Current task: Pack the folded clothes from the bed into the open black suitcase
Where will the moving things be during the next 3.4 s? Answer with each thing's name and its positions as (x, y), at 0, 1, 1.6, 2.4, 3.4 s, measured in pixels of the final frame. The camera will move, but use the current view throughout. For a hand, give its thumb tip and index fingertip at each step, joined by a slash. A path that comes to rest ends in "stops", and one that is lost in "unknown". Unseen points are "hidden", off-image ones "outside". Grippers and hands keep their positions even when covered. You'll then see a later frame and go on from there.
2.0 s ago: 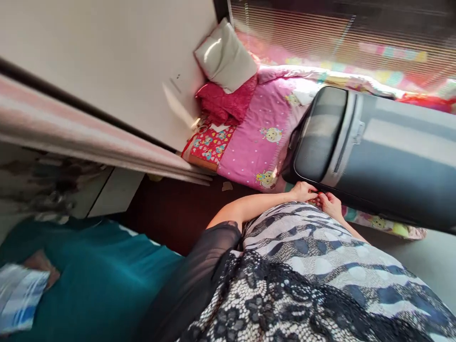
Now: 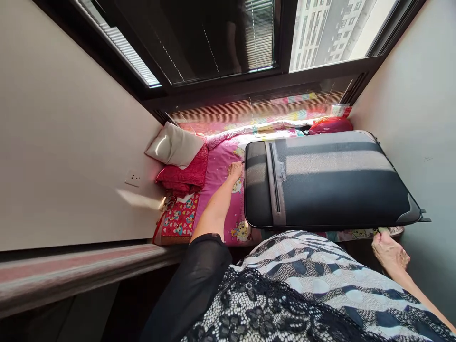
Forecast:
black suitcase: (324, 182) (325, 183) (318, 187) (313, 179) (314, 179)
left hand: (242, 164)/(242, 167) (255, 140)/(254, 142) (257, 135)/(257, 136) (284, 172)/(273, 161) (280, 174)/(271, 163)
right hand: (375, 233)/(381, 241) (373, 242)/(379, 243) (373, 234)/(374, 242) (408, 223)/(406, 221) (385, 181)/(387, 181)

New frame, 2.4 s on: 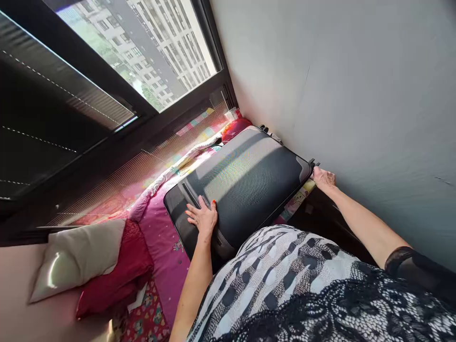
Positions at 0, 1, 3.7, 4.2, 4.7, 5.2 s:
black suitcase: (239, 188) (241, 186) (247, 185) (246, 187) (247, 186) (247, 179)
right hand: (314, 174)/(314, 172) (286, 153)/(288, 152) (246, 130)/(246, 131) (233, 138)/(235, 138) (230, 134)/(233, 134) (275, 144)/(277, 138)

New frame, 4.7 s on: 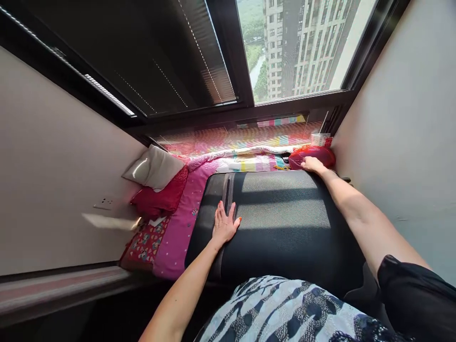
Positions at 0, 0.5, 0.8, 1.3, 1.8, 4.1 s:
black suitcase: (278, 228) (280, 230) (274, 237) (267, 238) (267, 249) (273, 187)
left hand: (238, 218)/(233, 203) (240, 219)/(235, 203) (205, 245)/(197, 233) (203, 251)/(196, 238) (182, 237)/(183, 226) (215, 159)/(214, 156)
right hand: (302, 164)/(305, 165) (348, 220)/(356, 211) (362, 266)/(372, 255) (362, 267)/(379, 263) unknown

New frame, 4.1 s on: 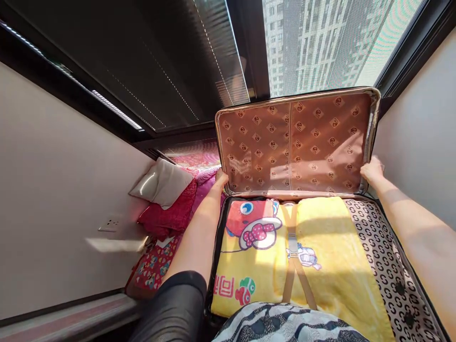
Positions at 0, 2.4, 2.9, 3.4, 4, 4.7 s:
left hand: (229, 175)/(227, 171) (297, 226)/(294, 232) unknown

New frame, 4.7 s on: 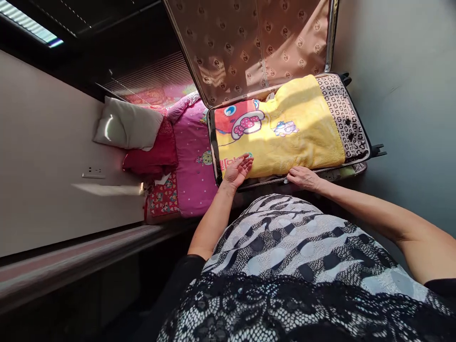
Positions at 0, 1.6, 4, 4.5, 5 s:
yellow cartoon blanket: (281, 131) (278, 134) (144, 98) (134, 161) (129, 189)
left hand: (244, 157)/(247, 152) (239, 165)/(230, 162) (116, 146)/(109, 131) unknown

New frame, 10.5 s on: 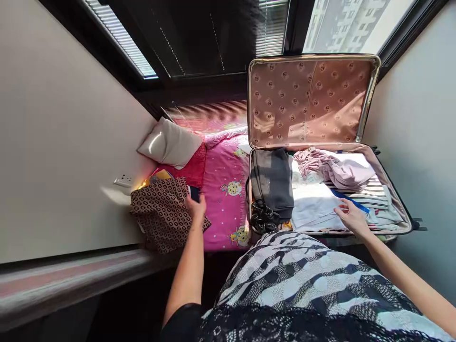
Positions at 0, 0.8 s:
brown patterned garment: (165, 211) (183, 216)
white garment with navy and red stripes: (194, 194) (207, 199)
left hand: (206, 193)/(191, 191) (273, 183)/(268, 175)
right hand: (334, 208)/(338, 200) (357, 211)/(351, 206)

